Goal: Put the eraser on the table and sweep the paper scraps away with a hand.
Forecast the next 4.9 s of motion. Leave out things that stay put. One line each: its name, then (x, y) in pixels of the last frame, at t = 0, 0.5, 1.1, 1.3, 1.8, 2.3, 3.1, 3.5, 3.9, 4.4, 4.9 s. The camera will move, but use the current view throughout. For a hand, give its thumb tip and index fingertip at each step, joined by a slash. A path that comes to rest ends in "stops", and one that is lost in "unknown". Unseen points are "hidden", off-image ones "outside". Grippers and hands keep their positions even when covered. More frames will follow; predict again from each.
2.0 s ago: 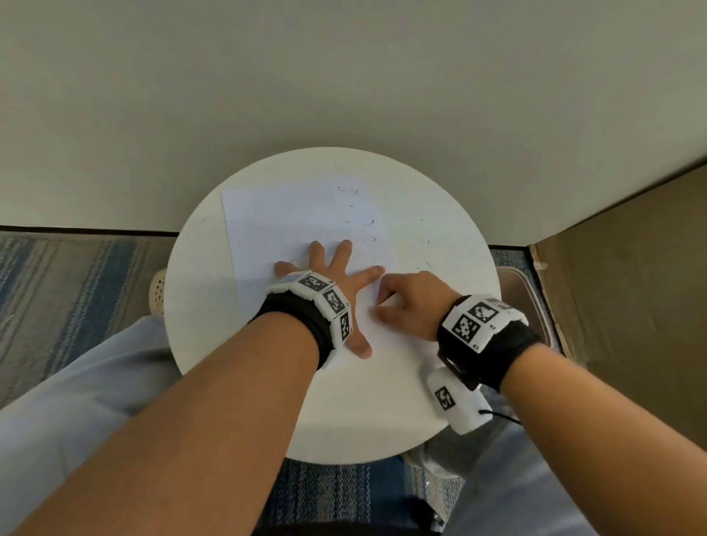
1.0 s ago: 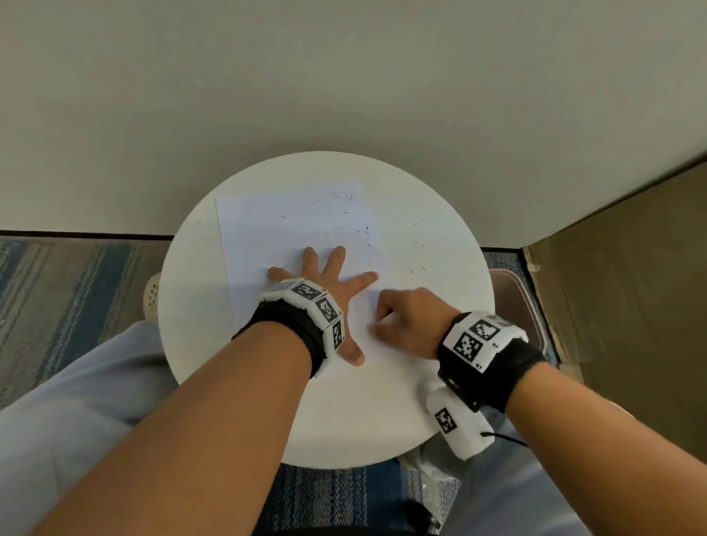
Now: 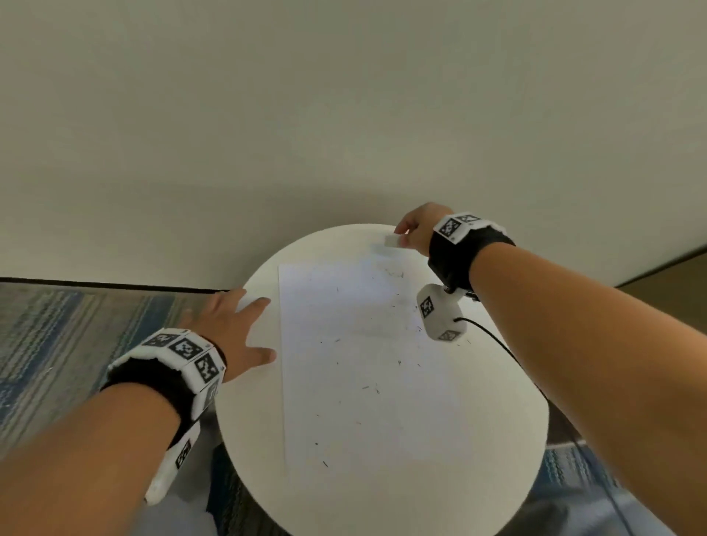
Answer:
small white eraser: (393, 240) (361, 238) (369, 238) stops
dark eraser crumbs and paper scraps: (381, 348) (381, 348) (381, 348) (381, 348) (400, 333) (395, 301) (428, 310) (408, 295) (408, 311) (423, 312) (439, 319)
left hand: (277, 348)/(266, 293) (284, 355)/(270, 297) (289, 458)/(292, 348) (290, 463)/(289, 349) (293, 469)/(289, 340) (293, 473)/(288, 343) (295, 472)/(287, 351) (296, 471)/(288, 349) (298, 463)/(282, 346) (296, 473)/(285, 352) (300, 473)/(283, 353)
right hand: (396, 237)/(394, 237) (359, 235)/(366, 228) (304, 425)/(285, 435) (313, 411)/(288, 422) (341, 363)/(313, 378) (419, 307)/(383, 313) (396, 270)/(356, 277) (362, 247)/(315, 264) (312, 254)/(262, 278) (366, 273)/(315, 280) (356, 334)/(311, 340)

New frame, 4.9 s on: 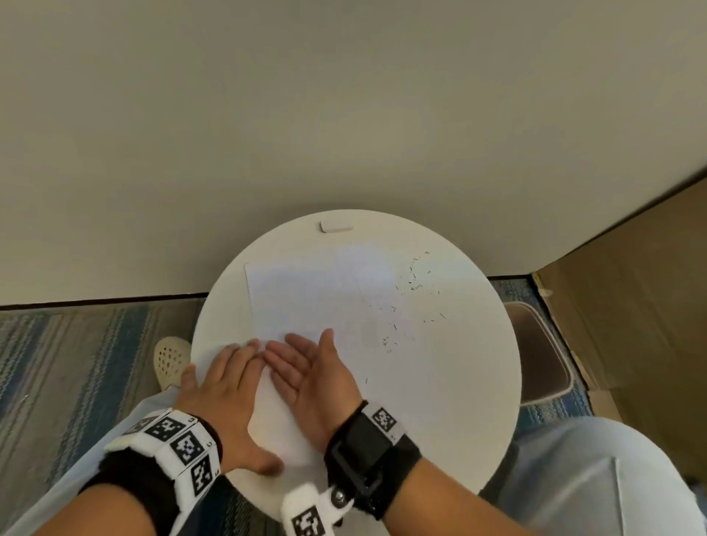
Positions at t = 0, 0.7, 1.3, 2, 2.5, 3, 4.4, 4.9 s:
dark eraser crumbs and paper scraps: (409, 298) (417, 272) (426, 286) stops
right hand: (329, 323)/(285, 335) (460, 274)/(413, 288) (363, 229)/(319, 249) (343, 240)/(304, 253) (358, 343)/(313, 366) (368, 406)/(313, 440) unknown

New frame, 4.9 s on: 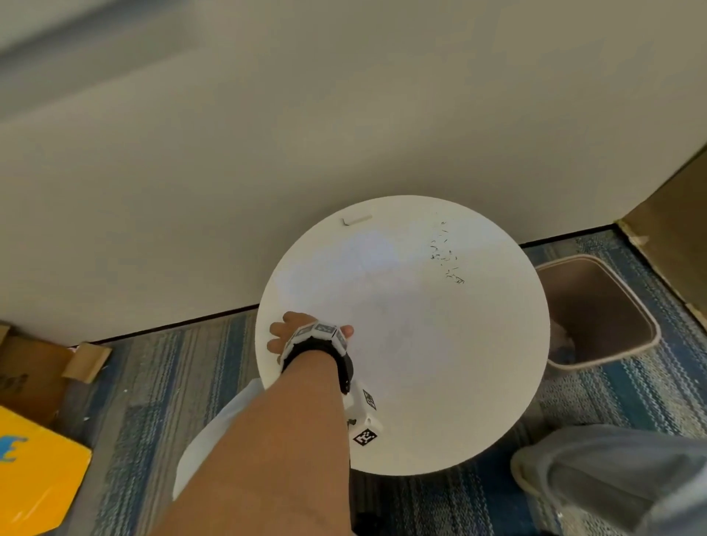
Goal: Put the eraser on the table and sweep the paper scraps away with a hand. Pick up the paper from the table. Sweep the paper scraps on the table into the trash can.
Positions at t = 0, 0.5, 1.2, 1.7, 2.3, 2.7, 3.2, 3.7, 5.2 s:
dark eraser crumbs and paper scraps: (445, 255) (445, 255) (445, 255) (447, 268) (449, 279) (450, 286) (461, 287) (475, 288) (475, 288)

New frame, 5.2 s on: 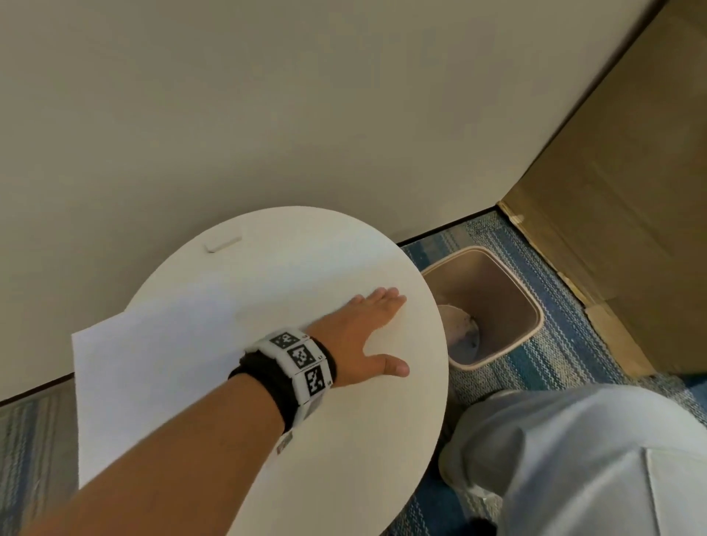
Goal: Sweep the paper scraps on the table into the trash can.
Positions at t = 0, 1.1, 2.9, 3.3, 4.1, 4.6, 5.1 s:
dark eraser crumbs and paper scraps: (386, 297) (386, 297) (386, 297) (386, 297) (386, 297) (386, 297) (528, 319)
pinkish-beige plastic trash can: (481, 307) (481, 307) (481, 307) hidden hidden (484, 292) (489, 300)

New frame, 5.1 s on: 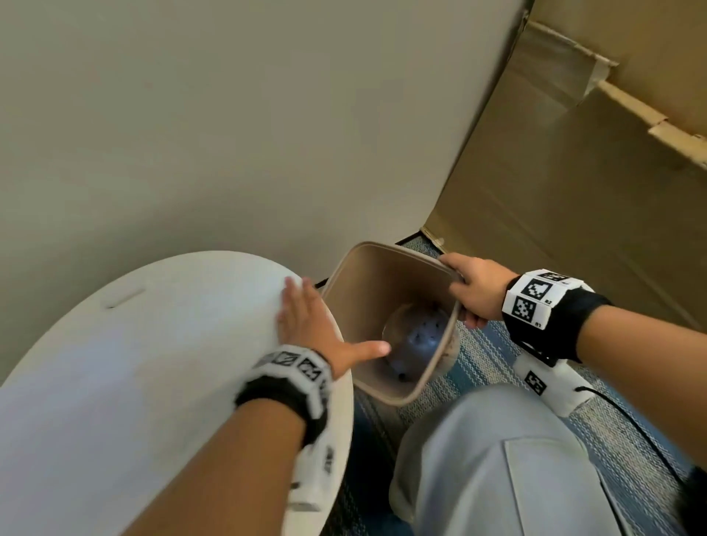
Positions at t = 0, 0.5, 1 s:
left hand: (385, 345)/(297, 278) (449, 355)/(367, 280) (411, 356)/(341, 292)
right hand: (457, 282)/(432, 266) (449, 286)/(422, 271) (445, 288)/(422, 276)

